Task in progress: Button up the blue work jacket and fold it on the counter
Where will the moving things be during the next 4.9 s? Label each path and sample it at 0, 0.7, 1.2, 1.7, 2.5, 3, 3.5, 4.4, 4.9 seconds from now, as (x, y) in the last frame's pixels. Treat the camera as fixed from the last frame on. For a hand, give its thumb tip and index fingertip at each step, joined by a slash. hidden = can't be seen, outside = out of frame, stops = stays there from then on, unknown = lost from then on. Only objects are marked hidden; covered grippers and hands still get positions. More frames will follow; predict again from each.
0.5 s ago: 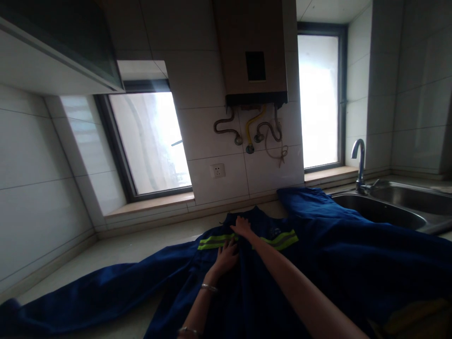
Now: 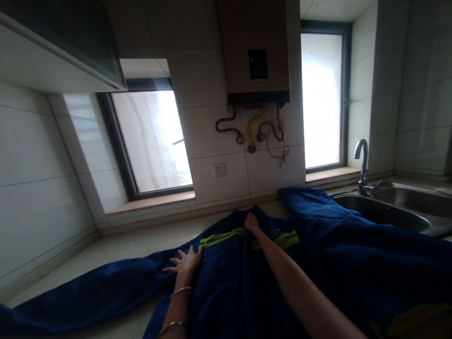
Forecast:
blue work jacket with yellow-green stripes: (244, 282) (247, 292) (249, 293) (252, 288) (250, 283) (245, 286) (241, 287) (243, 286) (246, 288)
right hand: (246, 218)/(247, 215) (229, 254)/(237, 239) (228, 262)/(235, 246) (228, 262)/(235, 246) (228, 262)/(234, 247) (241, 245)/(239, 241) unknown

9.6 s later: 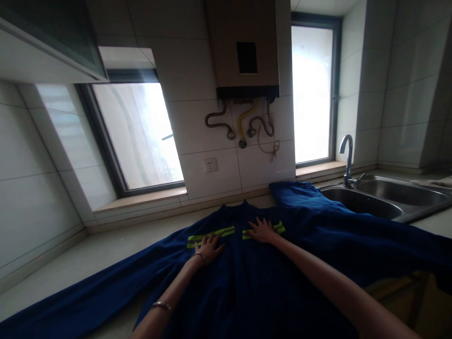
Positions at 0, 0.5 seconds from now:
blue work jacket with yellow-green stripes: (239, 278) (237, 264)
right hand: (247, 231)/(250, 223) (244, 222)/(246, 215)

